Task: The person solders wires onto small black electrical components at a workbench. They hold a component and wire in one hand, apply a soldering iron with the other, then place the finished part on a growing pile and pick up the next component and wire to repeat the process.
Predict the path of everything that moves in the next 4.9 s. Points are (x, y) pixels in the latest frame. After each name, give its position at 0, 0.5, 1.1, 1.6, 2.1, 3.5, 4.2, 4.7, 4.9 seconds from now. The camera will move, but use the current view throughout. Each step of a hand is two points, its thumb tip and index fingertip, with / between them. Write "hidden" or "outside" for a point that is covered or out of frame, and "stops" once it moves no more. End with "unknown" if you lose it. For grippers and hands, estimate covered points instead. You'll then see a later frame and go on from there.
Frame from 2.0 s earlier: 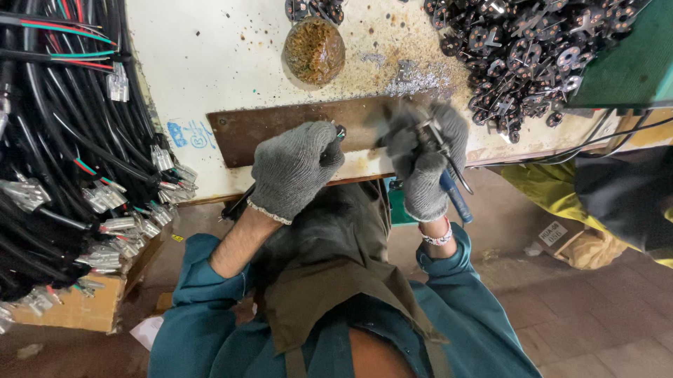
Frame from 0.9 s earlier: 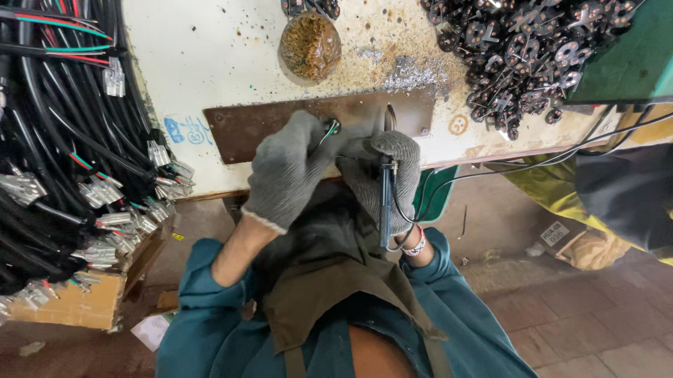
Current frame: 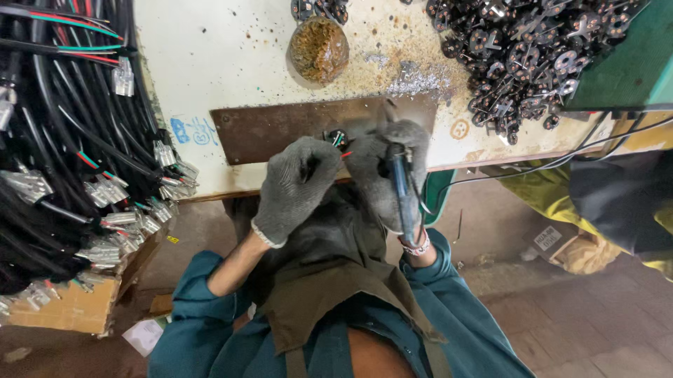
blue-handled soldering iron: (400, 176) (407, 176) (419, 172) (388, 176) (391, 176) (402, 193) (388, 200) (398, 192) (392, 194)
black cable with red and green wires: (336, 154) (348, 153) (288, 57) (348, 163) (248, 196) (257, 189) (255, 192) (256, 189) (256, 185)
small round black component: (336, 138) (348, 136) (279, 24) (345, 143) (350, 135) (357, 136) stops
left hand: (333, 162)/(333, 157) (342, 161)/(341, 155) (294, 50)/(287, 53) (341, 168)/(337, 158) (342, 151)/(338, 142) (344, 140)/(344, 129) (345, 149)/(350, 136) (347, 147)/(347, 135) (347, 146)/(349, 131)
right hand: (367, 170)/(394, 135) (358, 163)/(396, 135) (379, 143)/(420, 140) (352, 169)/(371, 149) (358, 153)/(381, 145) (376, 182)/(387, 169) (368, 189)/(371, 173) (378, 167)/(384, 167) (365, 180)/(373, 171)

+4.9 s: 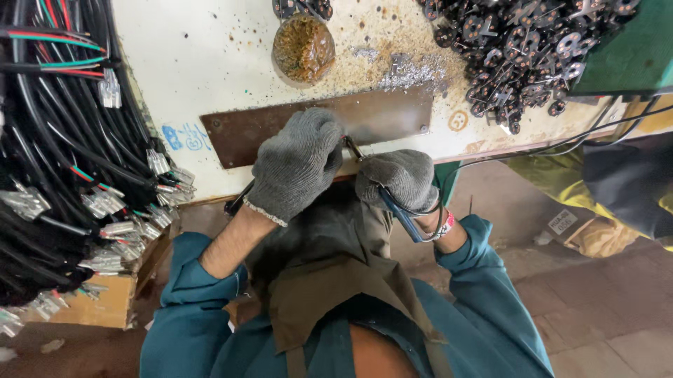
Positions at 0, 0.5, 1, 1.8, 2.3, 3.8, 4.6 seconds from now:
blue-handled soldering iron: (385, 194) (386, 194) (385, 191) (451, 110) (411, 183) (417, 182) (389, 177)
black cable with red and green wires: (244, 193) (243, 196) (242, 192) (219, 203) (220, 203) (232, 199) (233, 200)
small round black component: (344, 137) (343, 135) (342, 134) (313, 138) (312, 140) (329, 143) (328, 143)
left hand: (335, 148)/(336, 133) (336, 144)/(331, 140) (334, 147)/(329, 136) (305, 145)/(299, 147) (304, 147)/(300, 146) (322, 148)/(319, 142) (320, 152)/(316, 146)
right hand: (357, 181)/(364, 172) (365, 176)/(368, 168) (365, 179)/(367, 168) (433, 49)/(460, 43) (385, 134)/(407, 143) (389, 133)/(403, 135) (357, 139)/(365, 134)

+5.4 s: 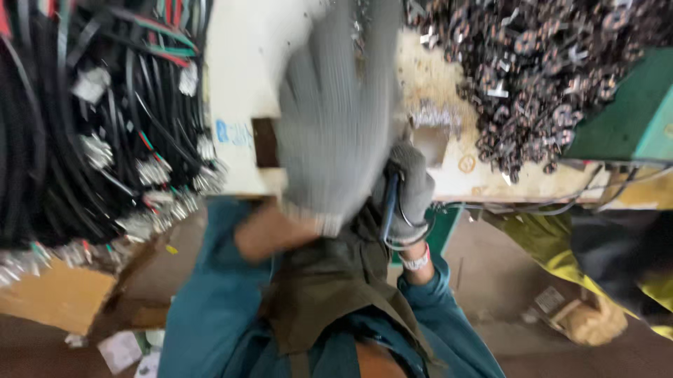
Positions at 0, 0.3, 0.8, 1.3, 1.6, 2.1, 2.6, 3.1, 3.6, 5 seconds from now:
blue-handled soldering iron: (393, 189) (412, 185) (412, 192) (386, 238) (397, 219) (402, 202) (405, 212) (406, 213) (401, 213) (413, 204)
black cable with red and green wires: hidden hidden (49, 75) (361, 212) (339, 199) (345, 176) (347, 180) (347, 183) (346, 182) (367, 174)
left hand: (381, 102)/(389, 49) (95, 145)/(54, 110) (119, 173)/(93, 150) (374, 198)/(376, 186) (336, 204)/(343, 186) (343, 185)/(342, 178) (342, 188)/(342, 175) (339, 187)/(342, 180) (335, 181)/(339, 176) (362, 176)/(358, 169)
right hand: (380, 164)/(397, 149) (379, 180)/(415, 158) (389, 171)/(415, 161) (356, 223)/(353, 211) (385, 183)/(379, 178) (366, 178)/(379, 171) (357, 191)/(364, 184) (358, 193)/(369, 185) (355, 194)/(363, 187) (381, 174)/(384, 166)

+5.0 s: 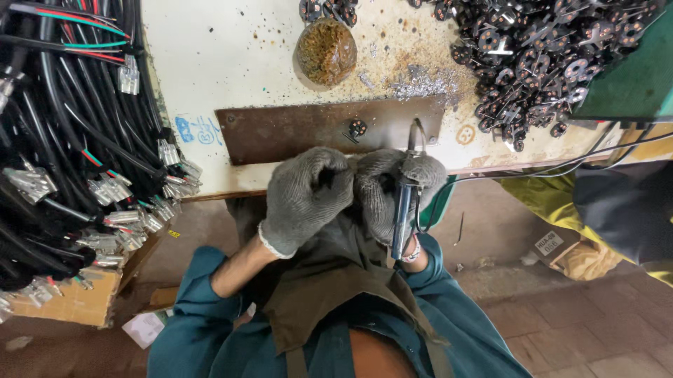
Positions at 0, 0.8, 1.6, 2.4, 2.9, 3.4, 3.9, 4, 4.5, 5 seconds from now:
blue-handled soldering iron: (406, 197) (396, 174) (409, 185) (392, 195) (382, 198) (387, 196) (393, 192) (382, 194) (387, 196) (388, 193)
black cable with red and green wires: (351, 171) (329, 125) hidden (238, 196) (247, 186) (241, 192) (239, 187) stops
left hand: (345, 177)/(340, 170) (323, 125)/(316, 127) (278, 96)/(272, 95) (337, 147)/(336, 132) (344, 148)/(339, 132) (340, 146)/(335, 139) (340, 147)/(335, 138) (341, 142)/(336, 134) (339, 146)/(334, 140) (343, 139)/(337, 137)
right hand: (368, 166)/(370, 157) (365, 152)/(390, 137) (395, 177)/(388, 158) (374, 182)/(374, 170) (360, 184)/(363, 170) (367, 172)/(370, 168) stops

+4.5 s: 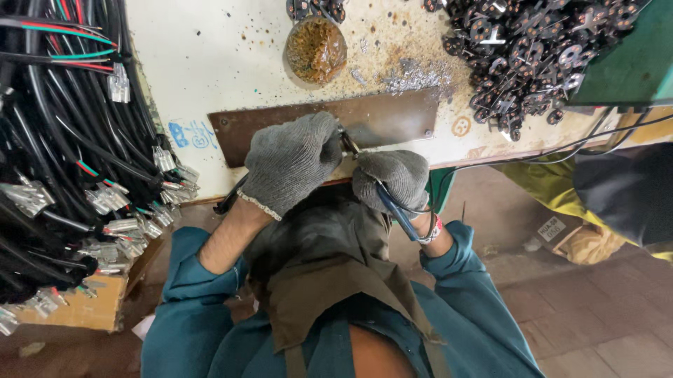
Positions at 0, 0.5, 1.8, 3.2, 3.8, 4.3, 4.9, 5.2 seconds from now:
blue-handled soldering iron: (383, 193) (384, 191) (388, 192) (406, 182) (405, 184) (406, 179) (381, 155) (375, 215)
black cable with red and green wires: (234, 193) (235, 189) (236, 189) (238, 187) (240, 188) (242, 189) (245, 197) (250, 208)
left hand: (333, 145)/(328, 140) (336, 139)/(330, 137) (339, 140)/(331, 137) (339, 142)/(333, 139) (343, 149)/(335, 142) (341, 150)/(330, 146) (349, 158)/(337, 139) (340, 149)/(332, 149)
right hand: (360, 170)/(363, 163) (360, 168)/(366, 163) (363, 163)/(368, 153) (374, 157)/(376, 142) (376, 157)/(376, 141) (376, 155)/(377, 146) (347, 135)/(369, 98) (352, 182)/(359, 174)

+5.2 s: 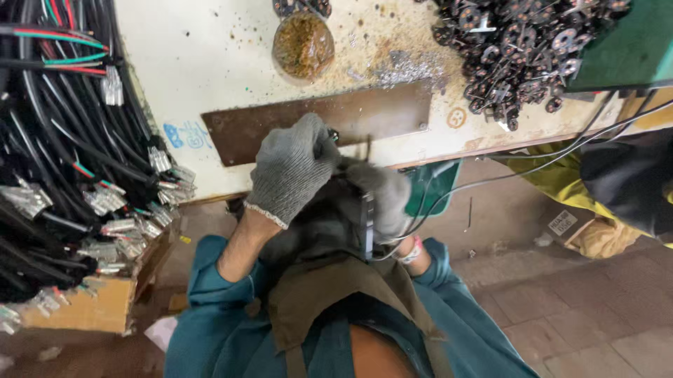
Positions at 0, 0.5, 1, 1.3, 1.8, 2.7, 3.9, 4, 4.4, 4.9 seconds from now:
blue-handled soldering iron: (368, 208) (395, 200) (379, 188) (386, 182) (388, 181) (390, 177) (375, 167) (377, 169) (378, 169) (392, 189)
black cable with red and green wires: (242, 204) (322, 151) (318, 163) (325, 166) (330, 158) (312, 145) (336, 140) stops
small round black component: (332, 135) (334, 136) (313, 137) (320, 142) (317, 136) (298, 119) (337, 132) stops
left hand: (330, 143)/(321, 143) (337, 143)/(324, 146) (311, 169)/(310, 160) (321, 170)/(322, 164) (325, 166)/(321, 159) (305, 148)/(300, 141) (331, 147)/(326, 135) (335, 146)/(329, 130) (334, 148)/(330, 131) (330, 143)/(330, 127)
right hand: (344, 176)/(350, 168) (350, 171)/(355, 166) (329, 177)/(351, 142) (332, 165)/(344, 160) (340, 167)/(360, 153) (352, 143)/(372, 142) (333, 153)/(357, 134) (335, 153)/(360, 132) (337, 153)/(356, 131) (364, 172)/(366, 161)

